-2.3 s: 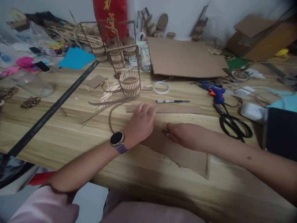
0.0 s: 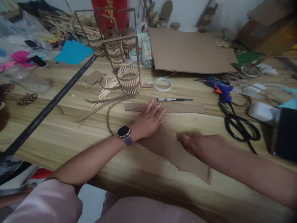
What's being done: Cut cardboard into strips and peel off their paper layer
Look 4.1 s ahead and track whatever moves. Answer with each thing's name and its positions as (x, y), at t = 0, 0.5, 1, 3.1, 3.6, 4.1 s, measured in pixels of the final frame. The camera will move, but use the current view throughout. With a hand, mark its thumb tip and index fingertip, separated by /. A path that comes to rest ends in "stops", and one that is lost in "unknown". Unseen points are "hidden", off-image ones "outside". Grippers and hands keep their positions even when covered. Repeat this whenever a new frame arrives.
irregular brown cardboard piece: (171, 149) (170, 148) (170, 148) (170, 150) (168, 157) (169, 156)
yellow and black utility knife: hidden (190, 145) (197, 140) hidden (186, 147) hidden
left hand: (161, 121)/(164, 110) (162, 122)/(164, 110) (169, 133)/(167, 116) (168, 132)/(167, 115) (181, 152)/(178, 128) (181, 152)/(178, 128)
right hand: (191, 143)/(182, 142) (192, 146)/(191, 148) (192, 142)/(193, 147) unknown

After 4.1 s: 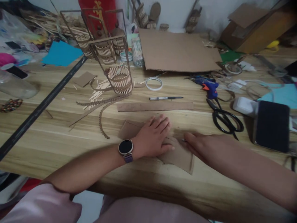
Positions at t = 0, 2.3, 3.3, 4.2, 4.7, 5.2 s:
yellow and black utility knife: hidden hidden hidden (178, 143) (188, 140) (197, 136)

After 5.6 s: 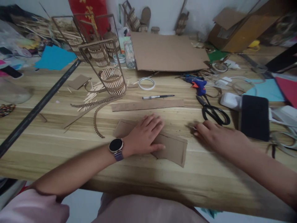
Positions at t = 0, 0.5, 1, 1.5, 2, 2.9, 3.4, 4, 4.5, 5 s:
irregular brown cardboard piece: (158, 142) (154, 142) (151, 144) (152, 144) (155, 144) (156, 146) (161, 144) (157, 142) (156, 134) (154, 131)
yellow and black utility knife: (195, 129) (216, 136) (216, 136) (216, 136) (216, 136) (217, 138) (214, 142) (211, 148) (212, 144) (211, 146)
left hand: (165, 150)/(162, 124) (151, 147)/(147, 131) (145, 154)/(144, 157) (151, 156)/(144, 157) (147, 154)/(159, 151) (146, 156)/(162, 154) (151, 160)/(164, 157) (147, 156)/(165, 154) (143, 143)/(163, 145) (143, 141)/(161, 142)
right hand: (196, 133)/(198, 133) (181, 140)/(179, 134) (184, 161)/(178, 161) (178, 158)/(180, 162) (178, 152)/(184, 155) (220, 135)/(209, 140) unknown

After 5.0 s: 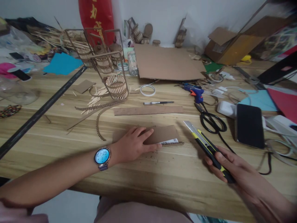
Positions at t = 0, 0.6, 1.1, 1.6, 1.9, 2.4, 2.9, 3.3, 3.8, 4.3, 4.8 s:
irregular brown cardboard piece: (154, 136) (154, 136) (154, 135) (154, 135) (153, 133) (155, 130) (156, 130) (156, 130) (156, 130) (159, 131) (148, 147)
yellow and black utility knife: (208, 150) (206, 151) (204, 144) (199, 144) (199, 142) (197, 139) (197, 139) (197, 140) (196, 140) (191, 136) (192, 136)
left hand: (143, 145)/(161, 146) (144, 145)/(160, 146) (145, 146)/(160, 145) (147, 146)/(159, 143) (147, 142)/(159, 139) (150, 141)/(161, 135) (153, 141)/(163, 135) (153, 141)/(163, 135) (153, 141)/(162, 135) (162, 147)/(166, 135) (160, 148)/(180, 125)
right hand: (211, 153)/(207, 160) (210, 152)/(208, 163) (204, 156)/(200, 138) (206, 152)/(194, 137) (205, 149)/(194, 136) (201, 146)/(194, 133) (200, 146)/(194, 133) (200, 147)/(196, 134) (201, 149)/(195, 134) (195, 143)/(190, 132) (195, 142)/(189, 131)

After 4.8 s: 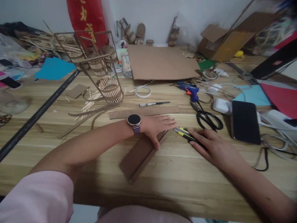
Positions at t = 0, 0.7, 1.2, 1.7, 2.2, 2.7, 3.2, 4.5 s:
irregular brown cardboard piece: (146, 150) (145, 151) (146, 150) (145, 150) (145, 150) (146, 150) (145, 148) (153, 145)
yellow and black utility knife: (188, 136) (186, 139) (186, 143) (185, 143) (184, 145) (184, 145) (183, 144) (184, 151)
left hand: (158, 150)/(177, 125) (158, 150)/(176, 125) (158, 150)/(176, 127) (158, 151)/(177, 128) (158, 150)/(175, 129) (166, 133)/(175, 129) (162, 127)/(176, 129) (146, 165)/(150, 159)
right hand: (192, 142)/(186, 130) (192, 147)/(185, 133) (192, 151)/(186, 136) (191, 151)/(186, 138) (190, 152)/(185, 139) (189, 152)/(184, 139) (190, 152)/(183, 139) (184, 152)/(182, 149)

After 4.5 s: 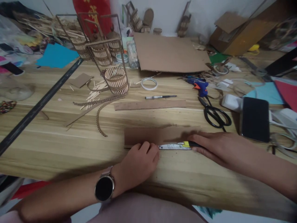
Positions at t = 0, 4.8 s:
yellow and black utility knife: (191, 144) (209, 145)
right hand: (192, 145)/(188, 143) (210, 144)/(209, 148)

